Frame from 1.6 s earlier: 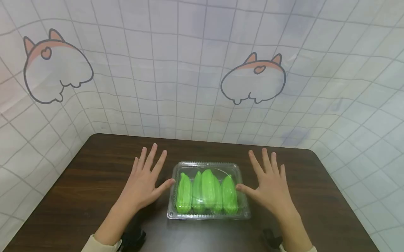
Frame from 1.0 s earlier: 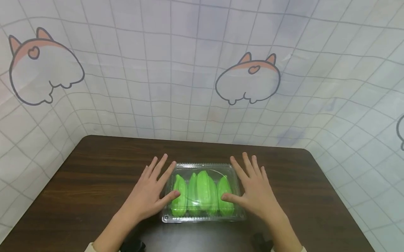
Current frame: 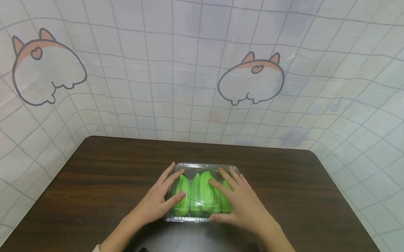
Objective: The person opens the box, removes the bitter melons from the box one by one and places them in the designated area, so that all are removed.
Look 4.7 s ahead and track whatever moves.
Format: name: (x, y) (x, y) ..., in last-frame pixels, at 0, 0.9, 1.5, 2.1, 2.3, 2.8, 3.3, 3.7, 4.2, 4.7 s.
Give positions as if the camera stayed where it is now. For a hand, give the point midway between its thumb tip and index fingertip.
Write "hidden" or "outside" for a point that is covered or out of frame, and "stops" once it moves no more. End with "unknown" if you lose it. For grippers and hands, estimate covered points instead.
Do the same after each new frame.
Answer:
left hand: (185, 179) (174, 174) (177, 177) stops
right hand: (208, 196) (212, 192) (212, 191) (214, 194) (214, 194) (216, 194) stops

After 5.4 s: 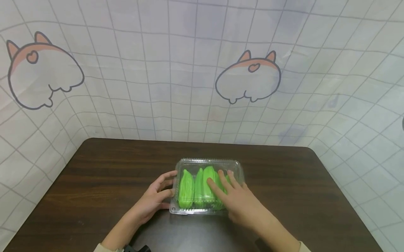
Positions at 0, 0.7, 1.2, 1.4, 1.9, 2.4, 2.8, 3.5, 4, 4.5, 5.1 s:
right hand: (221, 188) (219, 188) (204, 190) (203, 190) (205, 190) (214, 177) (214, 174) (213, 172) (216, 162) (232, 150) (242, 138)

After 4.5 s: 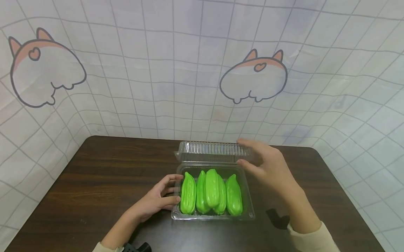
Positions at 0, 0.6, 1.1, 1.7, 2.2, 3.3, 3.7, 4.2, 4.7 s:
right hand: (236, 151) (246, 138) (244, 138) (242, 137) (240, 140) (238, 146) (236, 149) (236, 153) (238, 159)

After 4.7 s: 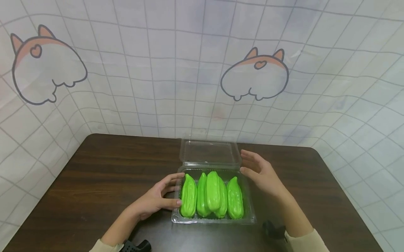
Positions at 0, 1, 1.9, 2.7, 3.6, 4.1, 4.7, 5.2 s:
green bitter melon: (213, 191) (213, 191) (216, 190) (219, 187) (244, 171) (254, 167) (258, 167) (258, 169)
right hand: (238, 159) (209, 175) (209, 183) (215, 179) (240, 163) (249, 159) (254, 160) (255, 162)

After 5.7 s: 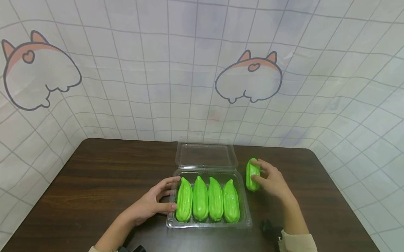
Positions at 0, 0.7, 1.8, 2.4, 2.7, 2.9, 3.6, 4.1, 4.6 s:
right hand: (249, 167) (248, 169) (248, 165) (234, 167) (222, 172) (214, 178) (196, 193) (191, 200) (191, 198)

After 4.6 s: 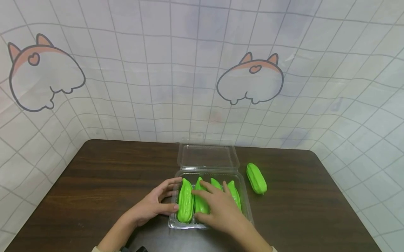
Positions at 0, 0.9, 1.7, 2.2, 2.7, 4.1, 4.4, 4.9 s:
green bitter melon: (202, 199) (204, 195) (206, 192) (209, 189) (215, 188) (253, 163) (258, 162) (262, 160)
right hand: (193, 199) (198, 188) (200, 186) (211, 189) (214, 184) (251, 160) (255, 159) (260, 158)

